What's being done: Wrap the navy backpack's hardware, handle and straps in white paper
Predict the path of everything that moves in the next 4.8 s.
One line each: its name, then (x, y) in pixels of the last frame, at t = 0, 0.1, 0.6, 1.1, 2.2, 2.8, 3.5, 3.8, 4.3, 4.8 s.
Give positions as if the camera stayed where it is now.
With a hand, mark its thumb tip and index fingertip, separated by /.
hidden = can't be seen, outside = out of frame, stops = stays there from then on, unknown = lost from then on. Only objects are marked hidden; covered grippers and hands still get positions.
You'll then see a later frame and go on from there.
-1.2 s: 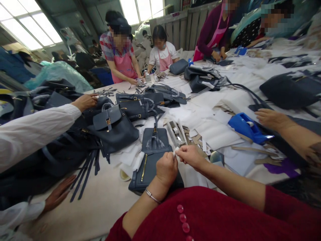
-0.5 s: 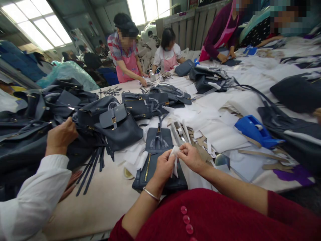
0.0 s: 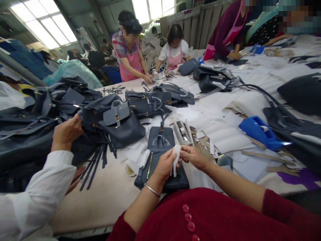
left hand: (177, 152)/(180, 149) (178, 152)/(182, 153) (180, 164)/(182, 170) (179, 163)/(179, 170) (178, 161)/(178, 168) (178, 163)/(178, 168) (172, 149)/(174, 154) (178, 164)/(180, 169) stops
right hand: (179, 151)/(178, 155) (179, 151)/(179, 154) (183, 161)/(182, 162) (177, 159)/(177, 161) (190, 150)/(191, 152) (178, 160)/(182, 166) unknown

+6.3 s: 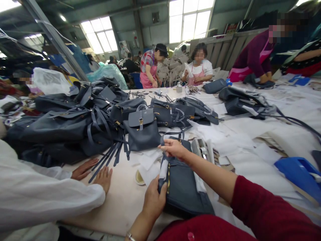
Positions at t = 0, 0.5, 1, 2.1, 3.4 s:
navy backpack with gold zipper: (182, 184) (189, 213) outside (175, 168) (185, 191)
long translucent white wrapping sleeve: (150, 162) (150, 162) (150, 162) (155, 155) (163, 187)
left hand: (165, 183)/(163, 175) (161, 198)/(166, 193) (164, 212)/(165, 208) (153, 150)/(147, 149) (165, 197)/(164, 210)
right hand: (161, 149)/(161, 146) (181, 180)/(177, 180) (188, 163)/(186, 158) (180, 170)/(180, 175) (178, 177)/(174, 178)

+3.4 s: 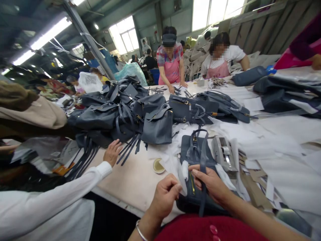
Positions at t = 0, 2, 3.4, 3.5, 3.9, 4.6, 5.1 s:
navy backpack with gold zipper: (200, 178) (209, 180) (199, 171) (199, 171) (199, 172) (199, 172) (200, 175)
long translucent white wrapping sleeve: (178, 175) (195, 192) (182, 173) (183, 173) (179, 175) (176, 176) (166, 151)
left hand: (180, 184)/(178, 194) (177, 142)/(178, 146) (177, 144)/(176, 142) (177, 144)/(176, 142) (174, 146)/(171, 144) (178, 149)/(175, 148) (152, 164)/(152, 163)
right hand: (194, 169)/(189, 170) (234, 179)/(215, 185) (177, 141)/(181, 141) (178, 140)/(181, 141) (181, 135)/(185, 136) (183, 140)/(185, 141) (189, 134)/(194, 137)

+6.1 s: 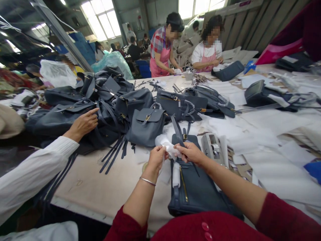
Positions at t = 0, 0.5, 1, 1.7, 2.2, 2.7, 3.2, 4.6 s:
navy backpack with gold zipper: (193, 181) (195, 182) (195, 186) (206, 200) (213, 222) (209, 211) (205, 202) (198, 180)
long translucent white wrapping sleeve: (167, 147) (170, 144) (171, 141) (176, 156) (176, 178) (194, 216) (182, 216) (177, 160)
left hand: (168, 147)/(166, 150) (170, 151)/(170, 154) (168, 156)/(169, 158) (175, 158)/(178, 149) (169, 175)/(173, 168) (174, 178)/(174, 178) (171, 175)/(175, 172) (173, 180)/(175, 187)
right hand: (176, 147)/(175, 150) (175, 138)/(175, 140) (179, 121)/(179, 123) (206, 157)/(206, 158) (209, 187)/(195, 173) (205, 237)/(213, 237) (227, 218)/(216, 208) (199, 178)/(199, 179)

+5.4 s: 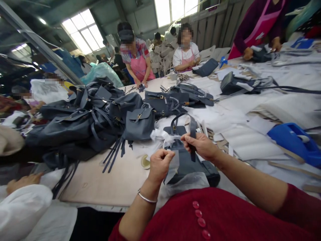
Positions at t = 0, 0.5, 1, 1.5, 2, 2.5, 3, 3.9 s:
navy backpack with gold zipper: (188, 162) (184, 164) (184, 159) (180, 159) (181, 161) (181, 163) (182, 161) (184, 162)
long translucent white wrapping sleeve: (172, 161) (172, 155) (170, 158) (168, 162) (168, 163) (161, 175) (159, 167) (164, 143)
left hand: (173, 152)/(171, 158) (174, 153)/(174, 147) (169, 155)/(169, 159) (166, 160)/(167, 162) (166, 161)/(167, 163) (166, 152)/(169, 155) (166, 138)/(168, 139) unknown
right hand: (185, 137)/(182, 141) (176, 153)/(180, 157) (173, 137)/(171, 148) (170, 132)/(171, 135) (167, 138)/(168, 141) (162, 151)/(161, 153) (163, 135)/(162, 138) (168, 122)/(172, 129)

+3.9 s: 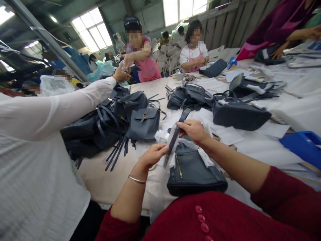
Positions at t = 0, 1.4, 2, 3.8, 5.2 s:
navy backpack with gold zipper: (192, 167) (189, 166) (189, 166) (190, 153) (190, 153)
long translucent white wrapping sleeve: (171, 146) (170, 146) (173, 142) (149, 105) (149, 117)
right hand: (176, 124)/(179, 132) (174, 128)/(179, 136) (177, 128)/(181, 135) (182, 125)/(179, 124) (175, 129)/(172, 131)

